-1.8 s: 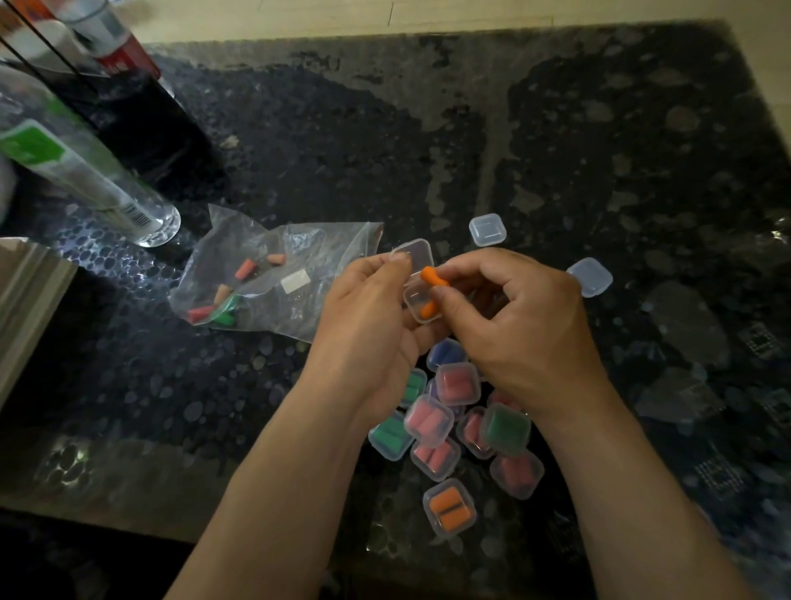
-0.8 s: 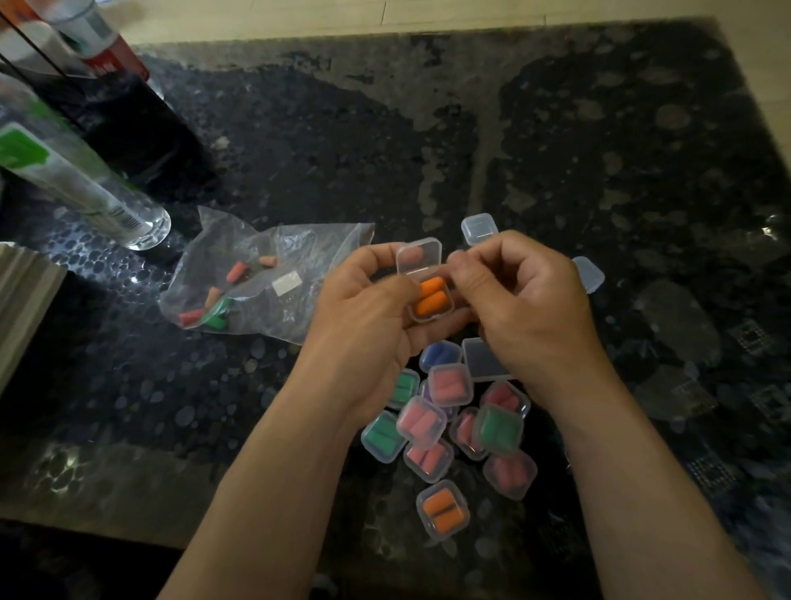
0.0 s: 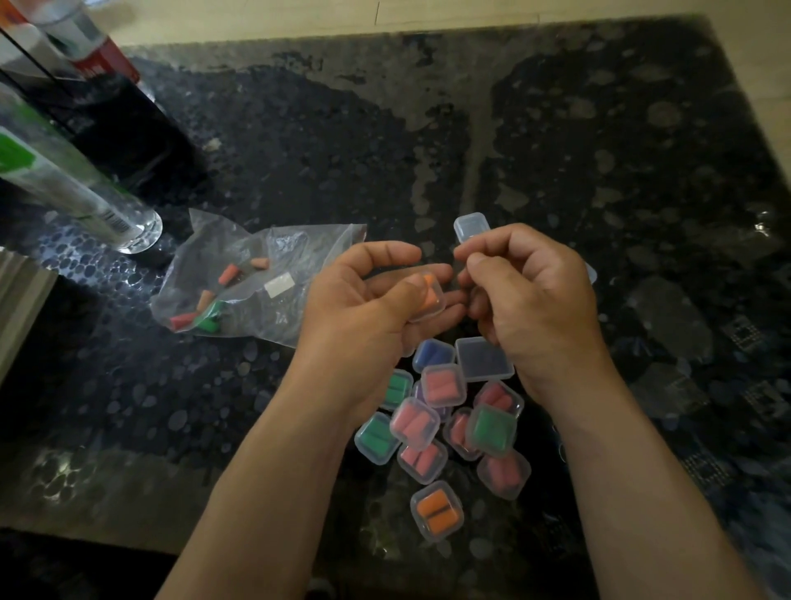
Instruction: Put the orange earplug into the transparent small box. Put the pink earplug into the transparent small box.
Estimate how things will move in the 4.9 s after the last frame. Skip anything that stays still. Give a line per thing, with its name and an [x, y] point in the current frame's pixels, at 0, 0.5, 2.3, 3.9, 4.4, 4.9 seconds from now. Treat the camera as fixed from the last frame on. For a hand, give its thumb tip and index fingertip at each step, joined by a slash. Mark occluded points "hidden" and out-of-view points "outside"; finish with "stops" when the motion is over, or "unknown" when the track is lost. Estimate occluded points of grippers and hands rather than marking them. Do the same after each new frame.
small clear box for orange earplugs: [426, 297] [410, 332] [406, 359] stops
orange earplug: [428, 286] hidden [405, 350] [405, 350] [405, 350] hidden
clear plastic zip bag: [257, 281] [257, 281] [438, 268] [479, 287] [320, 270] [315, 268]
pair of pale peach-pink earplugs: [205, 299] [205, 299] [432, 271] hidden [447, 292] [501, 259]
pink earplug: [183, 320] [183, 320] [365, 276] [366, 282] [300, 300] [237, 317]
pink earplug: [229, 275] [229, 275] [435, 288] [452, 328] [327, 306] [286, 296]
left hand: [424, 282]/[419, 258] [397, 303]/[413, 296] [314, 255]/[306, 237] [400, 292]/[394, 272] [241, 278]/[192, 256] [474, 330]/[483, 314]
right hand: [474, 263]/[456, 261] [473, 255]/[457, 261] [444, 275]/[433, 222] [438, 291]/[437, 289] [441, 299]/[450, 285] [498, 264]/[513, 252]

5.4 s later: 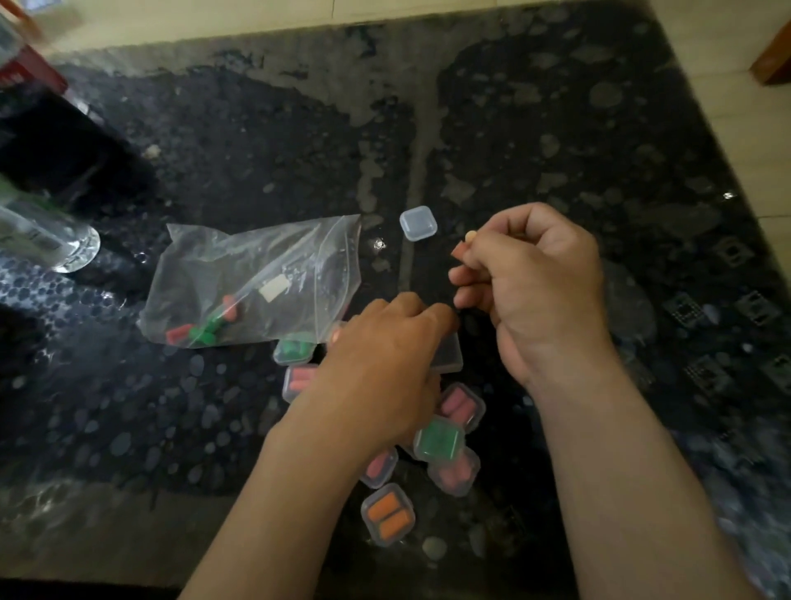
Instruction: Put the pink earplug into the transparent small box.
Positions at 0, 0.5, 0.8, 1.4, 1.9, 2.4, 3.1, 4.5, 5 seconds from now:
pair of pale peach-pink earplugs: [465, 245] [446, 286] hidden hidden hidden hidden hidden hidden hidden
larger clear square box: [446, 353] [381, 265] [377, 267] [401, 267] [399, 268] [392, 259] [400, 270] [371, 283] [378, 282]
left hand: [441, 366]/[458, 310] [399, 273]/[385, 237] [391, 281]/[380, 240] [412, 298]/[392, 242] [398, 274]/[396, 245] [392, 285]/[401, 244] [395, 276]/[402, 249] [373, 286]/[353, 220] [394, 295]/[377, 228]
right hand: [465, 249]/[472, 237] [460, 303]/[445, 267] [398, 277]/[385, 288] [417, 249]/[398, 266] [411, 252]/[369, 255] [393, 251]/[381, 274] [407, 266]/[389, 286] [437, 275]/[404, 248] [386, 276]/[380, 246]

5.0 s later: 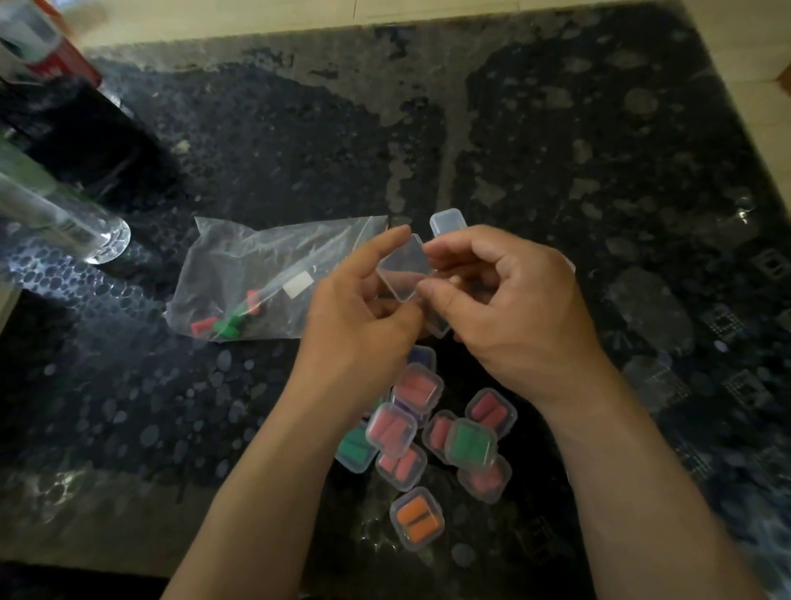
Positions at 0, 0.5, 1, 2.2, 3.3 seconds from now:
clear plastic zip bag: [266, 275] [266, 275] [266, 275] [266, 275] [435, 275]
pair of pale peach-pink earplugs: hidden [429, 285] [430, 292] [442, 331] [449, 337]
larger clear square box: [415, 283] [411, 270] [426, 289] [448, 327] [452, 339]
pink earplug: [253, 302] [253, 302] [253, 302] hidden [393, 288]
left hand: [430, 297]/[414, 230] [408, 281]/[397, 214] [429, 316]/[439, 253] [364, 274]/[332, 249] [339, 245]/[355, 232]
right hand: [424, 278]/[419, 247] [481, 264]/[452, 238] [441, 267]/[436, 253] [454, 306]/[458, 307] [442, 277]/[424, 256]

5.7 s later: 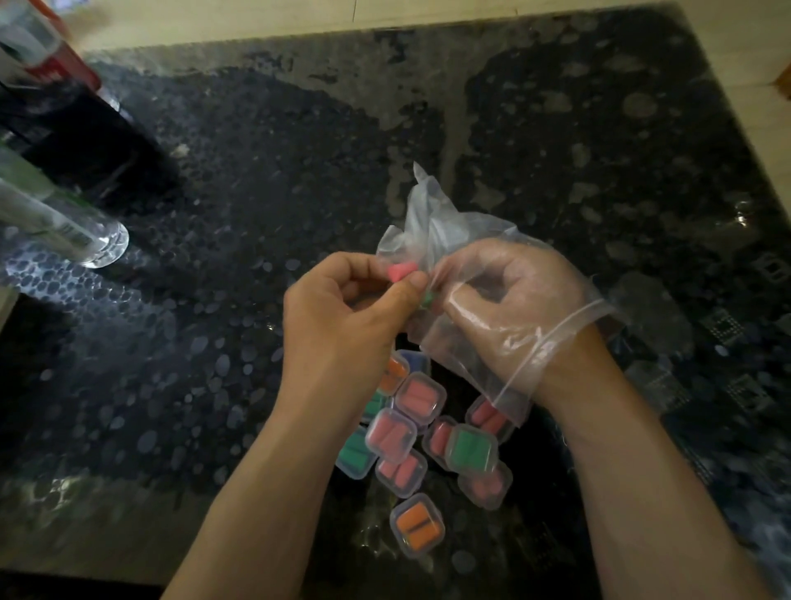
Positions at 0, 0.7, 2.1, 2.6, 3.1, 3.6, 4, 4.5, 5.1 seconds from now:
clear plastic zip bag: [488, 297] [495, 305] [508, 305] [505, 323] [500, 321] [501, 318] [482, 306] [320, 283] [239, 267]
pink earplug: [403, 271] [419, 262] hidden hidden [410, 286] [421, 272] [441, 277] [419, 306] [429, 308]
left hand: [419, 277]/[406, 277] [411, 269]/[422, 277] [406, 271]/[410, 282] [406, 277]/[396, 298] [379, 296]/[398, 283] [406, 280]/[416, 303] [367, 278]/[372, 275] [216, 304]/[203, 277] [402, 311]/[383, 270]
right hand: [430, 287]/[424, 289] [417, 272]/[429, 272] [430, 273]/[429, 268] [411, 289]/[408, 282] [417, 300]/[408, 283] [411, 282]/[414, 273] [438, 276]/[432, 277] [423, 295]/[414, 297] [434, 288]/[430, 305]

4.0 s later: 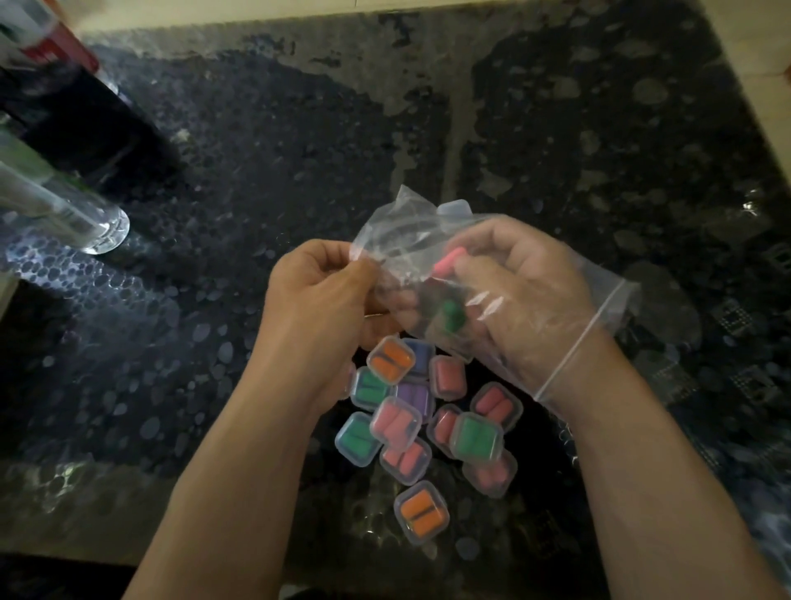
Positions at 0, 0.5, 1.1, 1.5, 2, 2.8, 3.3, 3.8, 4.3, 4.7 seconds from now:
clear plastic zip bag: [488, 294] [324, 271] [239, 252] stops
pink earplug: [450, 262] [427, 293] [436, 296] [478, 295] hidden hidden hidden hidden hidden hidden
small clear box for pink earplugs: [563, 258] [563, 258] [563, 258] [563, 258] [575, 245] [596, 224] [389, 278] [362, 284] [362, 277] [369, 285]
left hand: [373, 265]/[377, 262] [219, 290]/[206, 263] [407, 299]/[387, 257] [352, 287]/[354, 269] [470, 270]/[475, 244] [587, 245]/[578, 207] [392, 289]/[390, 242] [372, 298]/[381, 263] [374, 288]/[380, 249] [382, 287]/[386, 262]
right hand: [446, 262]/[439, 263] [429, 283]/[420, 284] [440, 276]/[437, 293] [477, 286]/[458, 281] [510, 258]/[503, 267] [624, 228]/[617, 221] [389, 271]/[368, 284] [375, 285]/[366, 284] [384, 282]/[364, 275] [385, 284]/[369, 282]

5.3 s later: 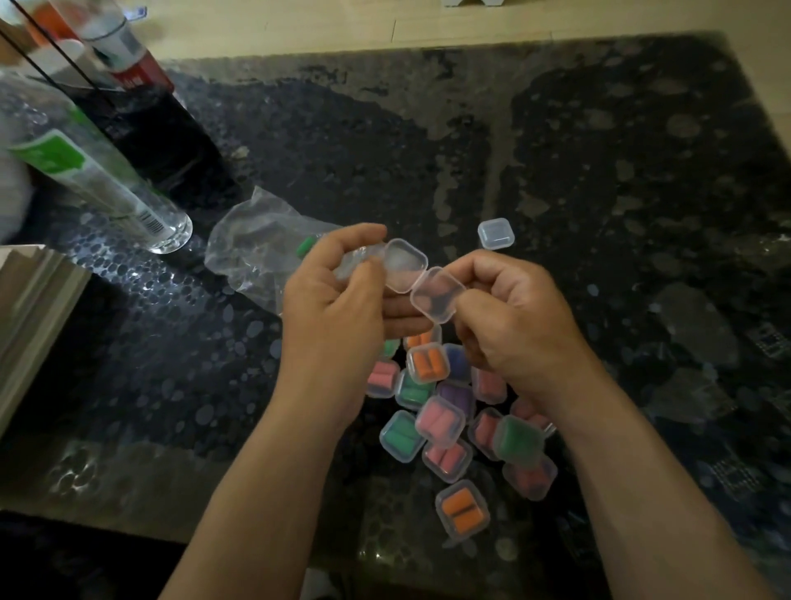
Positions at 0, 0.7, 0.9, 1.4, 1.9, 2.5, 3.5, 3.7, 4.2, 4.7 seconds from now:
pink earplug: hidden [464, 279] [443, 291] [438, 295] [428, 290] [422, 297] [451, 304] [444, 305] [439, 313] [452, 327]
pink earplug: hidden [511, 291] [499, 298] hidden hidden [474, 263] [464, 301] [455, 301] [458, 314] [461, 326]
small clear box for pink earplugs: [421, 281] [426, 293] [429, 295] [424, 295] [417, 297] [422, 296] [450, 302] [450, 300] [448, 305] [458, 325]
left hand: [372, 262]/[393, 241] [410, 293]/[408, 271] [422, 294]/[411, 270] [421, 299]/[408, 275] [420, 289]/[404, 278] [422, 295]/[402, 270] [422, 271]/[450, 285] [437, 275]/[440, 277] [432, 281]/[428, 275] [377, 282]/[373, 261]
right hand: [444, 296]/[432, 300] [456, 277]/[458, 266] [436, 295]/[432, 274] [433, 299]/[443, 289] [435, 296]/[428, 291] [458, 272]/[472, 254] [459, 281]/[451, 277] [466, 259]/[444, 279] [449, 296]/[445, 281] [455, 313]/[462, 311]

